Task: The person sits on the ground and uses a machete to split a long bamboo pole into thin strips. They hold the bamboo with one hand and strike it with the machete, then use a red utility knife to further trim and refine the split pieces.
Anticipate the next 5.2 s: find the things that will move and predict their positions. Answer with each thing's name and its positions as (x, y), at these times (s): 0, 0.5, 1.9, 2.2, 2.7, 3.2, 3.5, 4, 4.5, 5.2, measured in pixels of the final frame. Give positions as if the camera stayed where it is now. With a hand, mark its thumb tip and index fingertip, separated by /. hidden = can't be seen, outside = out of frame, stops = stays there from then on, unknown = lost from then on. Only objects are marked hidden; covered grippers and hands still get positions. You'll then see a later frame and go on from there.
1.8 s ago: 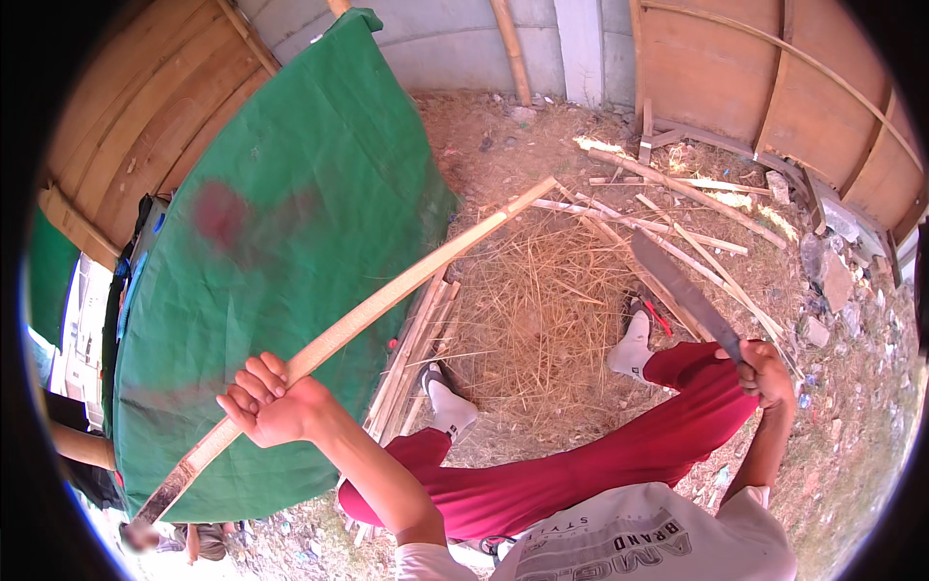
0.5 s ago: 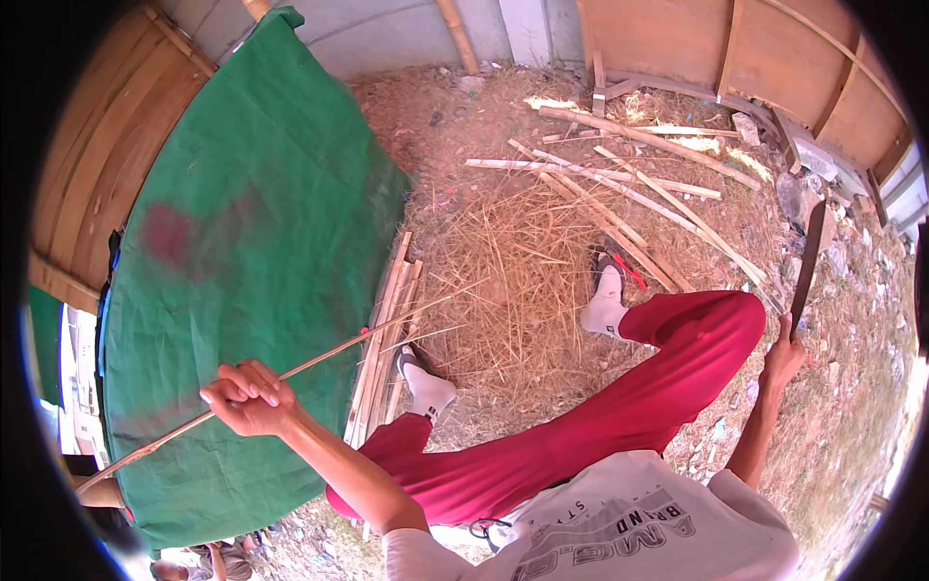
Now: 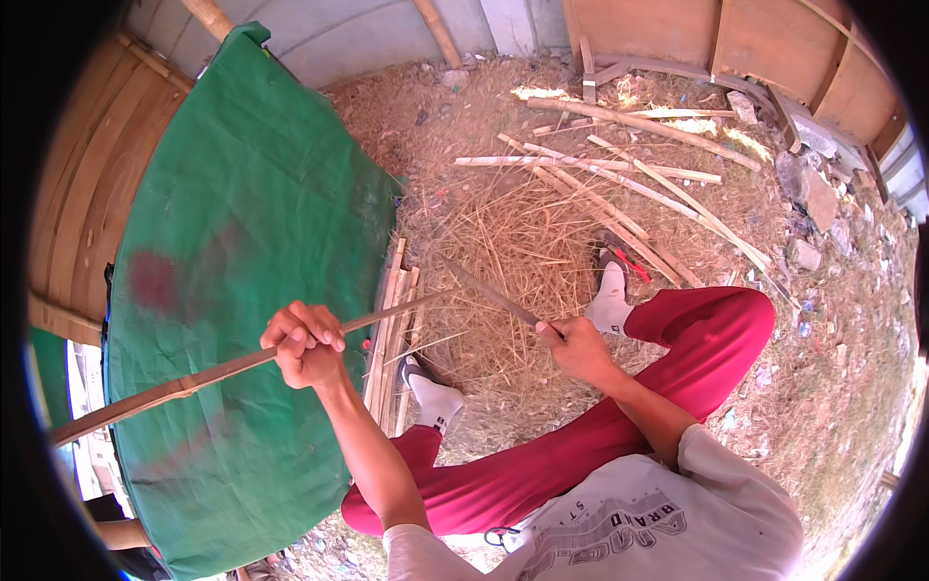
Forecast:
long bamboo strip with a dark end: (276, 353) (290, 323) (285, 433) (302, 440) (362, 395) (344, 410) (331, 407) (292, 362) (371, 241) (409, 183)
machete: (501, 301) (494, 308) (520, 304) (615, 205) (777, 332) hidden hidden hidden hidden hidden
left hand: (294, 333)/(307, 346) (298, 306)/(305, 324) (214, 471)/(237, 485) (238, 491)/(264, 502) (265, 456)/(287, 468) (263, 457)/(287, 466) (249, 454)/(272, 467) (207, 418)/(233, 417) (276, 285)/(302, 278) (343, 245)/(355, 239)
right hand: (542, 325)/(551, 342) (528, 345)/(535, 345) (546, 330)/(554, 340) (644, 289)/(638, 286) (782, 363)/(765, 369) (700, 418)/(700, 434) (713, 408)/(710, 417) (806, 243)/(797, 259) (473, 159)/(468, 177) (567, 88)/(555, 94)

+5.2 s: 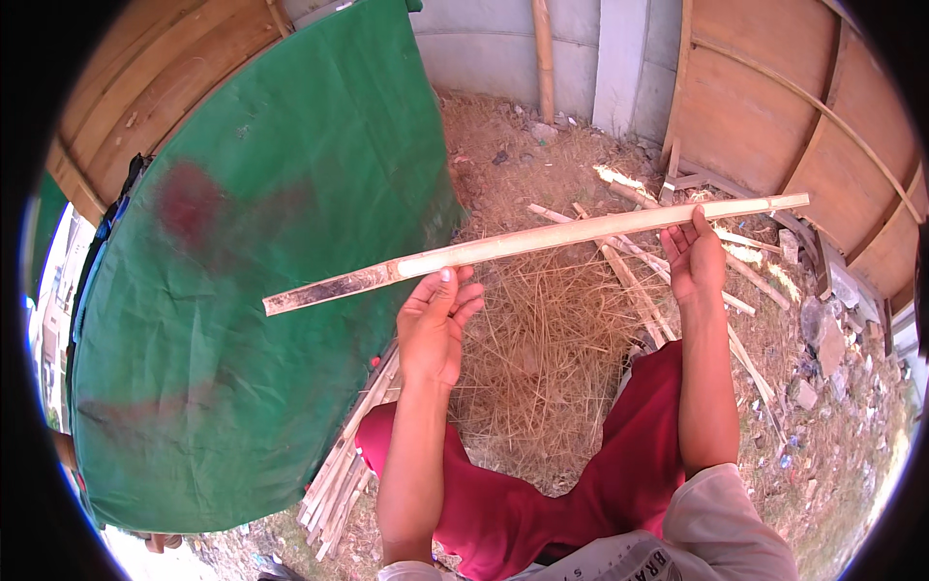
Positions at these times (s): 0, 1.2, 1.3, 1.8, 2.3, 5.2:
long bamboo strip with a dark end: (537, 238) (614, 182) (618, 162) hidden (835, 357) hidden
left hand: (446, 272)/(457, 269) (479, 359)/(466, 359) (546, 381)/(529, 363) (431, 301)/(428, 288) (398, 307)/(401, 299) (510, 565)/(512, 554)
right hand: (698, 207)/(686, 208) (578, 271)/(581, 248) (545, 290)/(548, 272) (789, 576)/outside (785, 508)/(777, 516) unknown

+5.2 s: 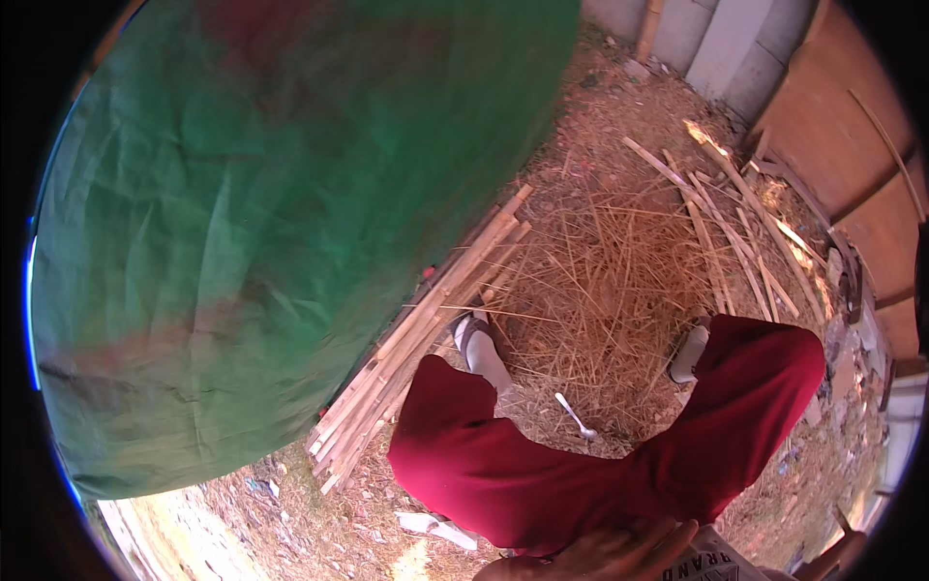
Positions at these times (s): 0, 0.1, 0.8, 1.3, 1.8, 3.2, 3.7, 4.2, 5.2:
long bamboo strip with a dark end: hidden hidden hidden hidden hidden (893, 397) hidden (877, 298) (516, 175)
metal spoon: (576, 417) (576, 417) (576, 417) (575, 405) (574, 393) hidden hidden hidden hidden
left hand: (644, 549)/(647, 537) (638, 546)/(640, 535) (534, 475)/(523, 451) (555, 401)/(554, 394) (554, 403)/(555, 394) outside unknown

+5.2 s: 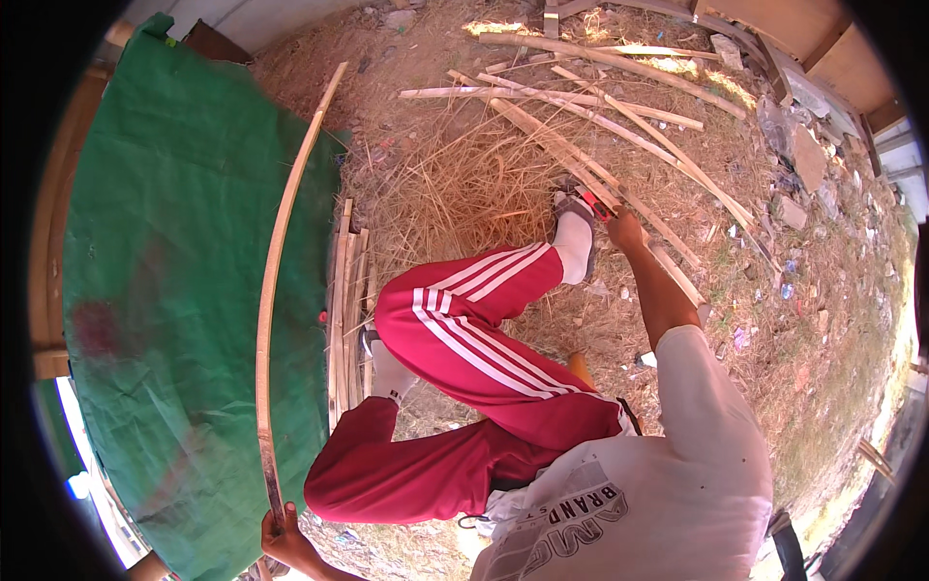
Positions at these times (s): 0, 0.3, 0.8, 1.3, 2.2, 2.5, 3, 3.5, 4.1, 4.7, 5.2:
long bamboo strip with a dark end: (277, 247) (279, 257) (296, 278) (297, 286) (288, 251) (291, 240) (289, 239) (285, 242) (296, 251) (298, 251) (293, 270)
red utility knife: (597, 203) (597, 203) (589, 197) (618, 175) (598, 254) (604, 234) (613, 234) (633, 252) (578, 296) (616, 274) (666, 270)
right hand: (608, 219)/(615, 210) (604, 212)/(611, 204) (597, 211)/(601, 203) (619, 189)/(625, 185) (580, 241)/(581, 242) (577, 233)/(583, 237) (587, 234)/(593, 238) (612, 241)/(616, 249) (564, 301)/(559, 289) (593, 278)/(591, 276) (641, 275)/(640, 272)

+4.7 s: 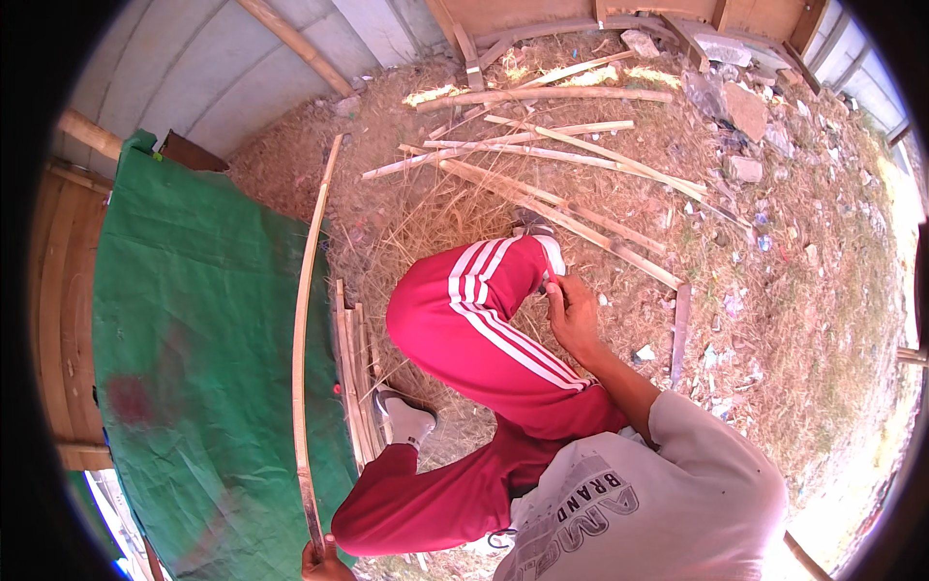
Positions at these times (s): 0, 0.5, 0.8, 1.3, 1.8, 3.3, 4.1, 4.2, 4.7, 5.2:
long bamboo strip with a dark end: (300, 322) (299, 341) (304, 357) (314, 364) (305, 338) (389, 208) (318, 138) (327, 135) (341, 133) (355, 144)
red utility knife: (550, 273) (612, 258) (659, 300) (757, 189) (593, 166) (422, 166) (386, 220) (391, 211) (396, 199) (393, 207)
left hand: (329, 537)/(319, 541) (328, 539)/(320, 543) (316, 543)/(303, 550) (295, 526)/(282, 533) (310, 512)/(296, 518) (416, 414)/(381, 401) (252, 397)/(264, 385) (249, 393)/(270, 368) (260, 373)/(300, 329) (417, 325)/(408, 311)
right hand: (548, 288)/(548, 288) (600, 275)/(601, 273) (656, 294)/(665, 295) (736, 172)/(725, 198) (545, 186)/(534, 204) (385, 182)/(387, 185) (368, 247)/(372, 239) (372, 241)/(375, 234) (376, 229)/(374, 222) (367, 242)/(363, 241)

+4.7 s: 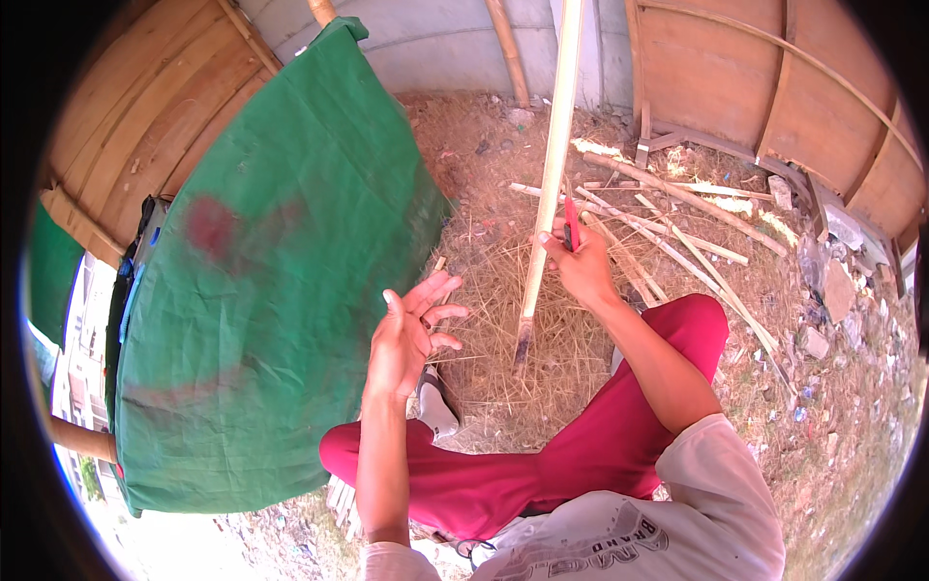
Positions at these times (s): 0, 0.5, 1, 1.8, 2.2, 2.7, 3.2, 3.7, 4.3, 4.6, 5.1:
long bamboo strip with a dark end: (557, 145) (563, 161) (526, 148) (399, 259) (482, 263) (513, 224) (496, 259) (521, 279) (483, 284) (477, 285) (497, 303)
red utility knife: (572, 224) (577, 229) (560, 244) (566, 225) (603, 190) (507, 300) (505, 336) (538, 271) (481, 389) (484, 385) (504, 324)
left hand: (395, 288)/(446, 275) (518, 332)/(516, 317) (455, 313)/(449, 313) (239, 320)/(211, 258) (345, 381)/(321, 390) (478, 369)/(475, 393) (501, 375)/(484, 396) (487, 441)/(467, 457) (470, 459)/(456, 479) (484, 437)/(470, 456) (494, 453)/(478, 471)
right hand: (544, 237)/(542, 231) (542, 243)/(536, 240) (533, 256)/(533, 251) (553, 230)/(550, 214) (584, 203)/(591, 181) (514, 308)/(522, 299) (509, 342)/(512, 330) (539, 274)/(549, 276) (483, 395)/(491, 386) (486, 395)/(494, 382) (504, 329)/(523, 328)

